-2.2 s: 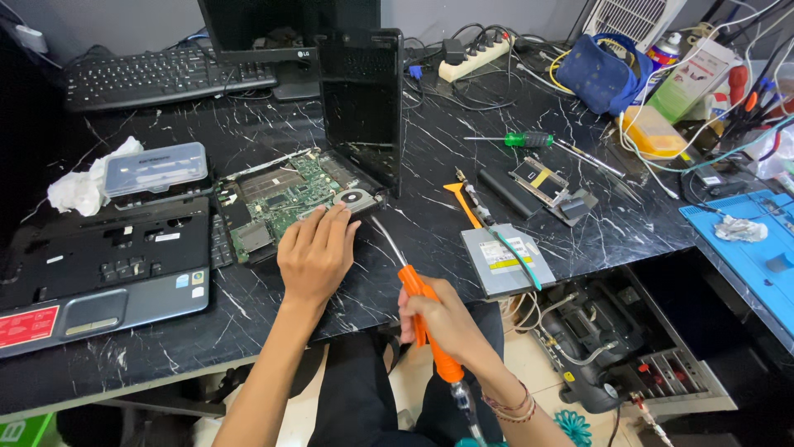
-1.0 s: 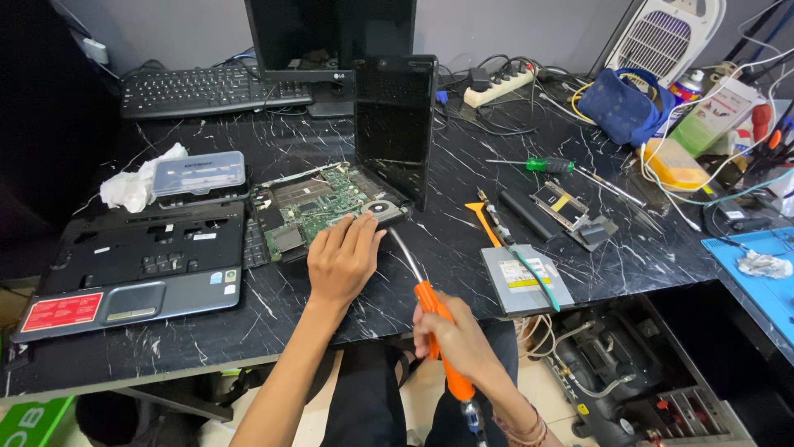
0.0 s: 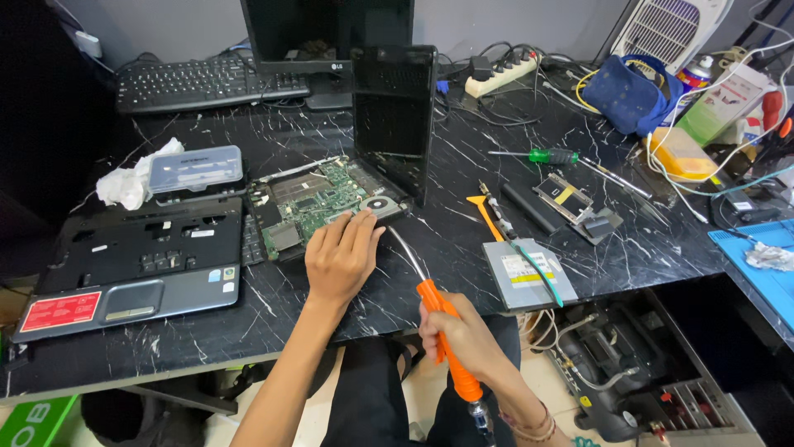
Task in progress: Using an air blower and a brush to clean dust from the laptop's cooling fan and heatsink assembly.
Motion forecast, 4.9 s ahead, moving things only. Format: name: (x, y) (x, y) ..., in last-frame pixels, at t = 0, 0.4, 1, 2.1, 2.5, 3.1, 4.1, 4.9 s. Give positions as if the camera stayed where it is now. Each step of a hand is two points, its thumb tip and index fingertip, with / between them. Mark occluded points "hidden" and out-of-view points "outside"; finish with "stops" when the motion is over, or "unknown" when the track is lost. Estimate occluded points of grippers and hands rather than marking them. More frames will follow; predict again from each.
orange air blow gun with coiled hose: (439, 315) (443, 314) (445, 307) (450, 305) (455, 298) (440, 311) (447, 308) (438, 312)
right hand: (426, 328)/(429, 330) (431, 323)/(425, 324) (432, 317)/(425, 317) (438, 318)/(438, 315) (442, 309)/(434, 308) (432, 330)/(431, 326) (438, 325)/(436, 320) (430, 327)/(420, 330)

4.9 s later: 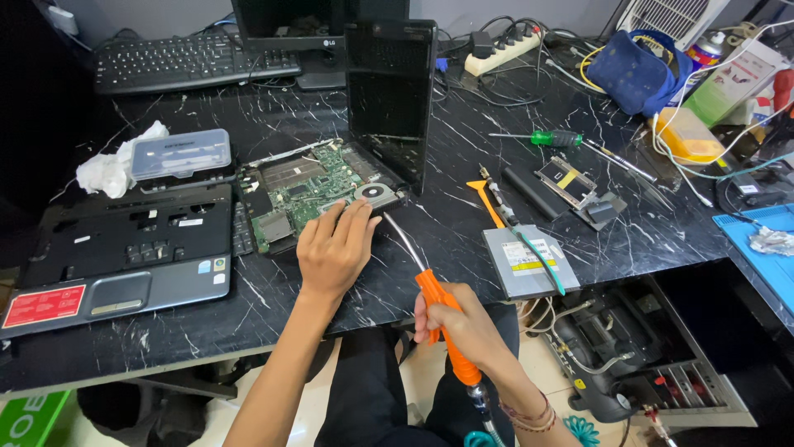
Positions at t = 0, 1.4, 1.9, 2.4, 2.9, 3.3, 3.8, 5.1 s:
left hand: (377, 214)/(368, 207) (376, 215)/(367, 208) (377, 207)/(366, 201) (378, 202)/(365, 196) (376, 206)/(365, 201) (382, 218)/(369, 213) (379, 210)/(363, 223) (379, 217)/(361, 203)

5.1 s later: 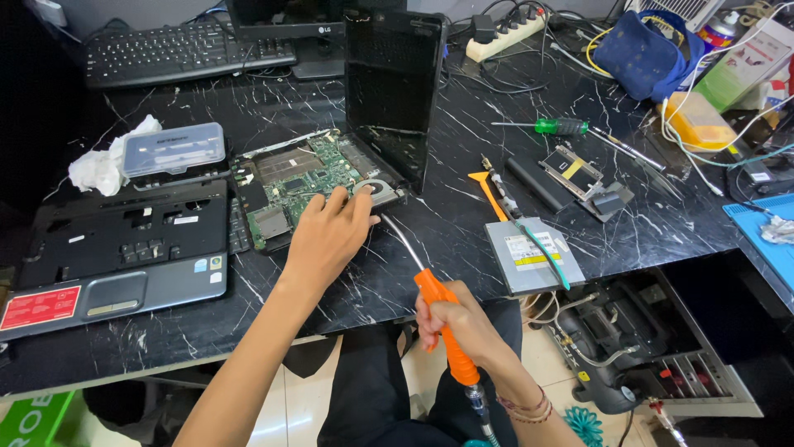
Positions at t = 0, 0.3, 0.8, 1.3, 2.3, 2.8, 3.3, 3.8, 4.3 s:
orange air blow gun with coiled hose: (438, 303) (437, 302) (454, 293) (462, 284) (439, 262) (458, 257) (462, 256) stops
open laptop with exposed motherboard: (342, 160) (342, 160) (347, 165) (357, 174) stops
left hand: (377, 213)/(358, 198) (378, 206)/(355, 212) (384, 223)/(363, 224) (381, 240)/(371, 241) (348, 192)/(342, 193) (371, 222)/(383, 227) (366, 219)/(379, 229) stops
right hand: (430, 325)/(431, 325) (432, 323)/(423, 322) (445, 310)/(432, 305) (442, 297)/(433, 297) (413, 260)/(419, 271) (427, 246)/(443, 283) (434, 253)/(452, 283) stops

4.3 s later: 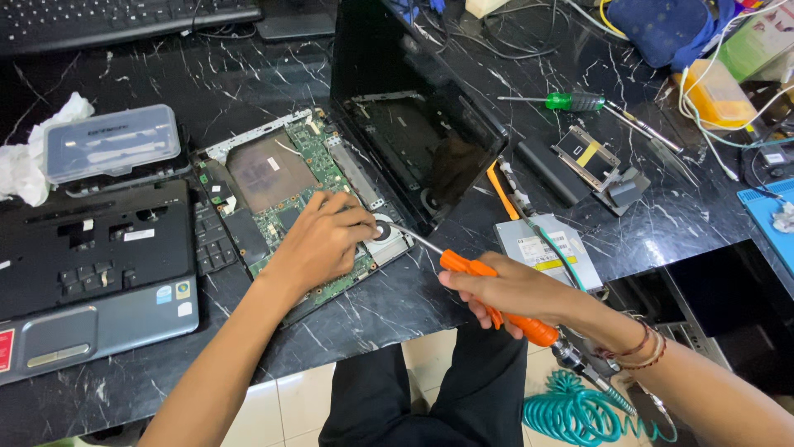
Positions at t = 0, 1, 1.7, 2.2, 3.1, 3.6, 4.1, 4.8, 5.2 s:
orange air blow gun with coiled hose: (475, 273) (482, 281) (476, 343) (463, 355) (450, 363) (447, 365) (447, 361) (447, 359) (439, 365)
left hand: (351, 230)/(372, 242) (380, 245)/(372, 241) (390, 265)/(372, 235) (383, 260)/(376, 237) stops
right hand: (440, 278)/(461, 303) (452, 295)/(472, 311) (449, 341)/(454, 358) (439, 350)/(456, 376) (428, 361)/(439, 383) (425, 363)/(437, 385) (428, 363)/(445, 382) (432, 365)/(443, 379) (424, 369)/(437, 383)

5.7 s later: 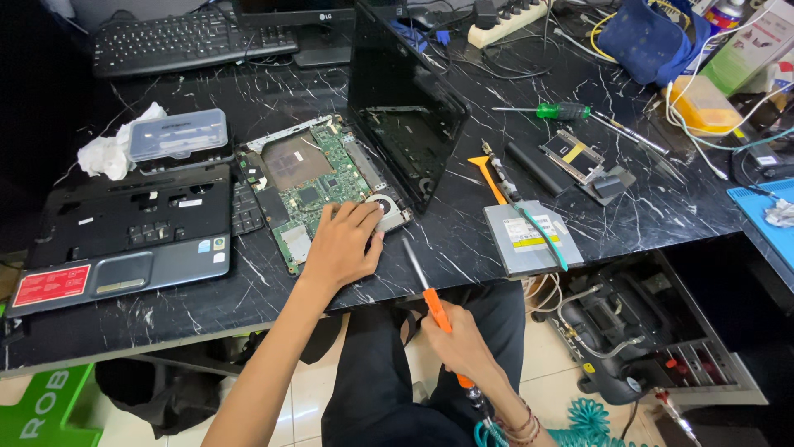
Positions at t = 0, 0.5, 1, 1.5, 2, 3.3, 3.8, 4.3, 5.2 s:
orange air blow gun with coiled hose: (440, 317) (445, 314) (459, 300) (468, 282) (456, 292) (449, 285) (445, 255) (478, 257) (613, 205)
left hand: (381, 233)/(381, 213) (385, 238)/(380, 211) (387, 237)/(380, 213) (383, 236)/(382, 216) (386, 239)/(381, 209) (388, 226)/(382, 218) (384, 213)/(397, 215) (459, 212)/(465, 224) (639, 159)/(625, 145)
right hand: (428, 319)/(439, 330) (430, 320)/(438, 331) (445, 310)/(454, 324) (447, 288)/(448, 297) (433, 297)/(439, 314) (424, 280)/(426, 289) (426, 239)/(419, 254) (474, 273)/(472, 283) (627, 254)/(650, 229)

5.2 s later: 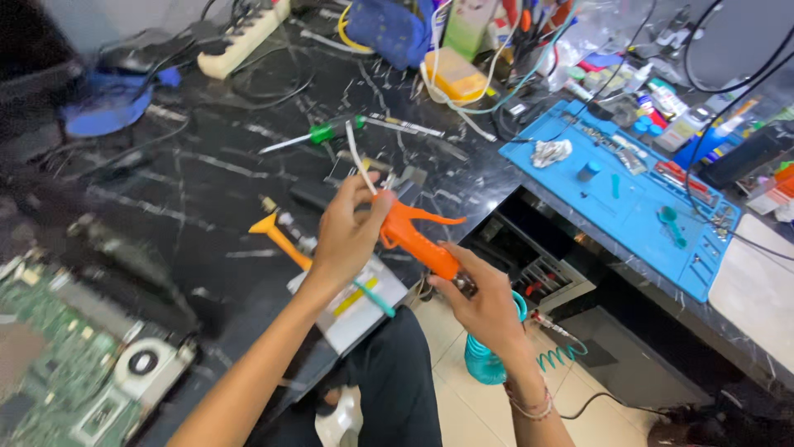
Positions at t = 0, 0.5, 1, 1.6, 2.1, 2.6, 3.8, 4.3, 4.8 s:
orange air blow gun with coiled hose: (403, 230) (400, 133) (395, 130) (410, 149) stops
teal-handled brush: (368, 294) (368, 294) (368, 294) (368, 294) (368, 294) (368, 294) (270, 378) (210, 343) (204, 307)
left hand: (390, 198)/(379, 177) (401, 127)/(398, 108) (401, 142)/(397, 122) (411, 157)/(415, 142) (418, 139)/(413, 140) (365, 162)/(366, 196) (164, 408)/(177, 418) outside/(85, 443) (121, 425)/(99, 421)
right hand: (430, 283)/(439, 249) (445, 172)/(436, 139) (430, 144)/(422, 124) (437, 170)/(432, 144) (440, 147)/(443, 153) (389, 192)/(389, 181) (256, 391)/(236, 372) (193, 364)/(211, 345) (194, 327)/(211, 333)

